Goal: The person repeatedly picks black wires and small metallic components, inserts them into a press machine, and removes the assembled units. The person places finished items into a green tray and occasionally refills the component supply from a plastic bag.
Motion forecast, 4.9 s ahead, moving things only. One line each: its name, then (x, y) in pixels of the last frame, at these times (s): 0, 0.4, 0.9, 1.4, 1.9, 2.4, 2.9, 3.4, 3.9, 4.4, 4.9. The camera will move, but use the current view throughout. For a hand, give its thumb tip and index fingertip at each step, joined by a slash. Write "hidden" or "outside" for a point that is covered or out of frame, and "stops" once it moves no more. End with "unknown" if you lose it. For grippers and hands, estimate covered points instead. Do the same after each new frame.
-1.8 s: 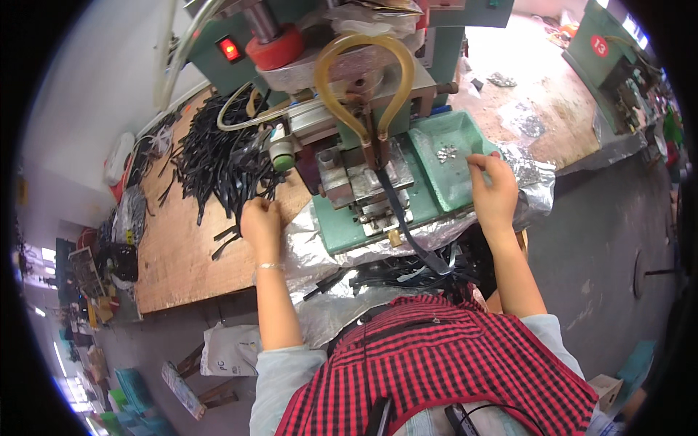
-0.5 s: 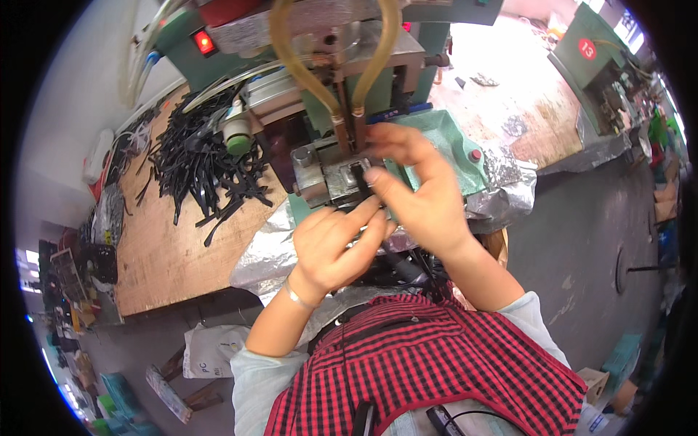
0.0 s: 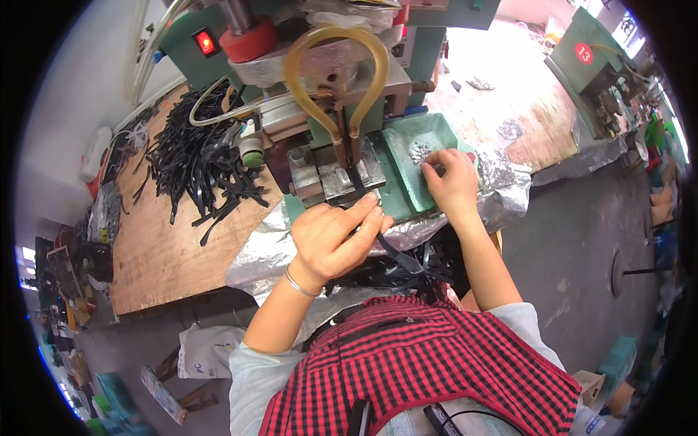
black plastic strip: hidden hidden hidden (252, 178) (272, 253) (378, 229) (377, 225) (377, 225) (377, 225) (377, 225) hidden
left hand: (381, 218)/(381, 213) (325, 255)/(328, 239) (236, 197)/(236, 188) (248, 176)/(244, 173) (282, 211)/(281, 199) (377, 227)/(380, 223) (326, 240)/(322, 230) (207, 157)/(188, 146) (230, 208)/(227, 202) (233, 186)/(235, 177) (238, 176)/(238, 171)
right hand: (428, 165)/(431, 162) (429, 165)/(434, 162) (436, 161)/(437, 153) (425, 168)/(421, 159) (357, 162)/(367, 123) (451, 156)/(454, 139) (435, 169)/(440, 165) (437, 155)/(435, 148) (448, 177)/(449, 169) (364, 160)/(374, 136) (405, 149)/(395, 128)

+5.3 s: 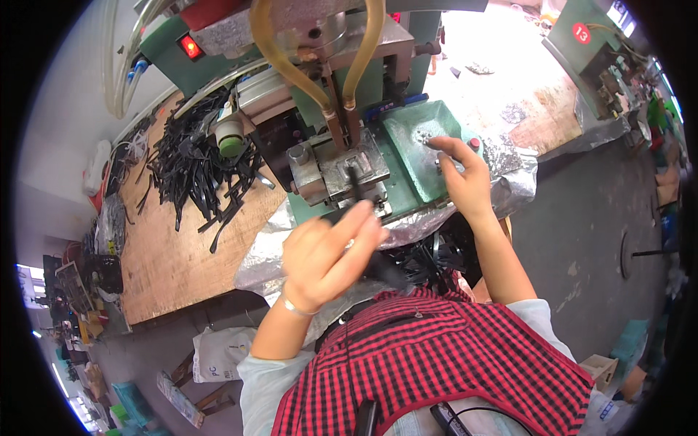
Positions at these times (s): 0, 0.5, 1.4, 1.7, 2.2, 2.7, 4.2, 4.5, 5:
black plastic strip: (362, 207) (385, 228) (382, 221) (382, 221) (382, 221) hidden hidden hidden hidden
black plastic strip: hidden hidden hidden (242, 198) (245, 212) (371, 205) (380, 221) (380, 221) hidden
black plastic strip: hidden hidden hidden hidden hidden hidden (223, 219) (232, 208) (211, 218)
left hand: (374, 230)/(371, 224) (386, 215)/(388, 208) (254, 172)/(244, 171) (241, 205)/(238, 194) (248, 201)/(251, 204) (388, 233)/(386, 220) (242, 224)/(237, 233) (225, 184)/(233, 195) (223, 203)/(232, 192)
right hand: (443, 156)/(435, 142) (445, 170)/(449, 166) (452, 163)/(452, 155) (481, 179)/(482, 170) (367, 152)/(369, 133) (364, 175)/(361, 123) (495, 182)/(495, 174) (409, 152)/(405, 142) (354, 156)/(366, 130)

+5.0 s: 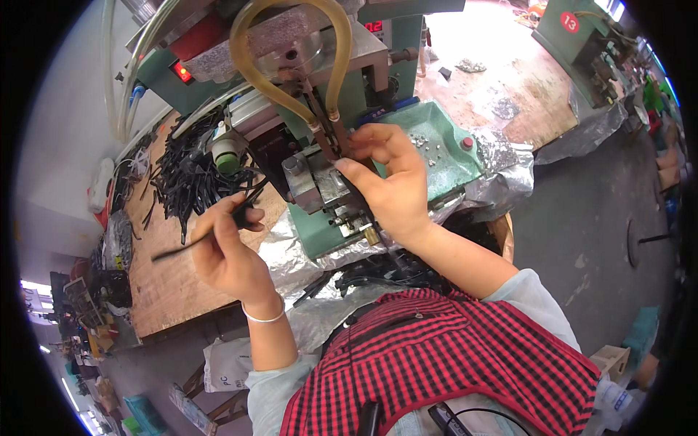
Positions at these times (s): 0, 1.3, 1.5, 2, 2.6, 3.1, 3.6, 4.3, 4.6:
black plastic strip: (213, 230) (373, 224) (373, 224) (373, 224) (373, 224) hidden hidden hidden hidden
black plastic strip: hidden (232, 237) (232, 237) (240, 237) (248, 220) (372, 229) (374, 229) (377, 224) (377, 224)
black plastic strip: hidden hidden hidden hidden hidden hidden hidden (213, 243) (229, 235)
left hand: (224, 215)/(231, 204) (180, 274)/(176, 264) (220, 259)/(217, 253) (237, 250)/(231, 247) (231, 205)/(240, 197) (382, 220)/(376, 208) (376, 225)/(374, 208) (238, 225)/(239, 223) (246, 231)/(243, 228)
right hand: (346, 164)/(356, 137) (432, 149)/(431, 144) (409, 144)/(410, 137) (462, 170)/(461, 162) (352, 162)/(361, 124) (399, 142)/(402, 106) (443, 153)/(443, 147) (437, 153)/(437, 148) (485, 181)/(483, 174)

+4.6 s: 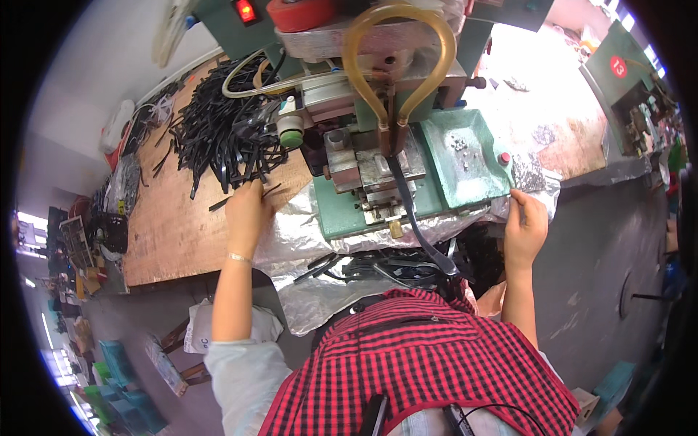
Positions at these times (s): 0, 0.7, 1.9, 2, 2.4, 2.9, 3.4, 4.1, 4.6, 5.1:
black plastic strip: (242, 196) (265, 191) (411, 217) (411, 217) (411, 217) (411, 217) (410, 215) hidden hidden hidden
black plastic strip: hidden hidden hidden hidden hidden (225, 183) (290, 213) (406, 222) (415, 216) (415, 216)
left hand: (260, 195)/(258, 192) (287, 183)/(283, 179) (321, 259)/(319, 247) (240, 233)/(230, 221) (254, 158)/(246, 160) (229, 190)/(226, 191) (314, 187)/(309, 184) (412, 207)/(416, 201) (320, 165)/(277, 136) (251, 169)/(253, 163)
right hand: (513, 199)/(513, 192) (400, 147)/(415, 118) (485, 158)/(490, 152) (482, 155)/(487, 150) (478, 162)/(477, 157) (465, 168)/(464, 158) (396, 149)/(410, 112) (472, 169)/(476, 162) (475, 160)/(474, 154) (450, 145)/(451, 138)

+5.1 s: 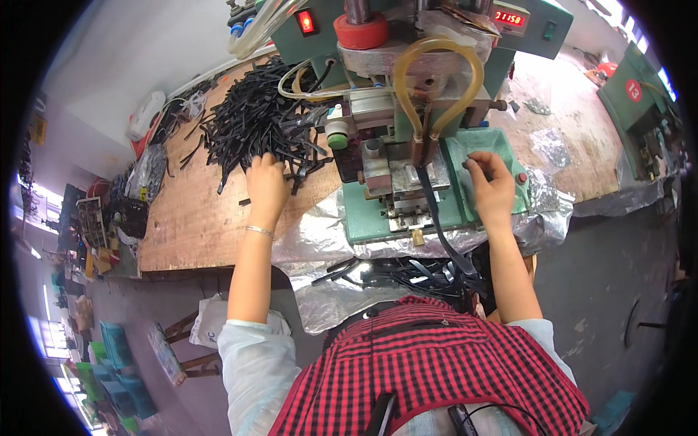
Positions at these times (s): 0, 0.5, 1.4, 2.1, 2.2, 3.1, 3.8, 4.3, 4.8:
black plastic strip: hidden (290, 177) (437, 229) (435, 232) (435, 231) (436, 226) (436, 226) hidden hidden
black plastic strip: hidden hidden hidden hidden hidden hidden (297, 175) (351, 199) (434, 229)
left hand: (281, 174)/(283, 169) (298, 173)/(298, 173) (437, 219)/(439, 213) (437, 218)/(439, 211) (437, 220)/(440, 212) (263, 176)/(266, 171) (290, 170)/(287, 163) (370, 178)/(366, 169) (431, 216)/(431, 212)
right hand: (471, 164)/(472, 158) (481, 183)/(480, 174) (499, 163)/(506, 136) (486, 176)/(490, 172) (481, 179)/(486, 177) (484, 170)/(482, 162) (435, 162)/(438, 145) (431, 184)/(436, 137) (505, 170)/(505, 154)

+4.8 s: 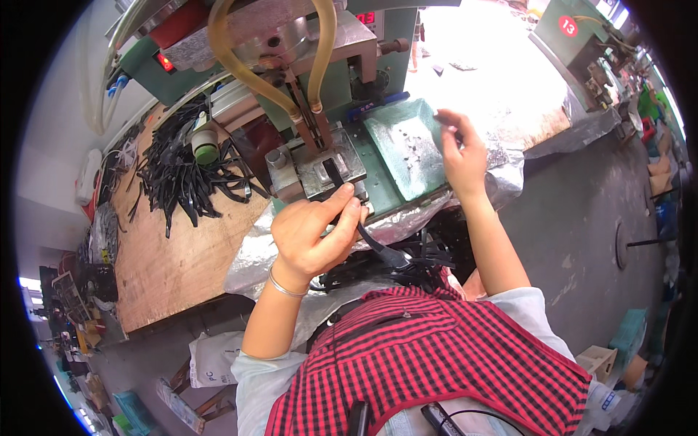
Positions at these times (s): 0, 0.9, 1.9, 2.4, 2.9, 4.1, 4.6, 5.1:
black plastic strip: hidden hidden (214, 195) (349, 233) (362, 230) (358, 219) (358, 219) hidden
black plastic strip: hidden hidden hidden hidden hidden (235, 203) (237, 202) (253, 242)
left hand: (361, 208)/(358, 205) (222, 185)/(226, 173) (212, 188)/(211, 184) (353, 228)/(350, 218) (367, 214)/(367, 207) (218, 205)/(217, 203) (227, 200)/(228, 201) (286, 199)/(273, 195)
right hand: (439, 137)/(436, 120) (436, 157)/(436, 149) (348, 151)/(348, 131) (350, 177)/(347, 119) (418, 161)/(418, 150) (459, 172)/(459, 166) (346, 156)/(350, 136) (333, 182)/(334, 116)

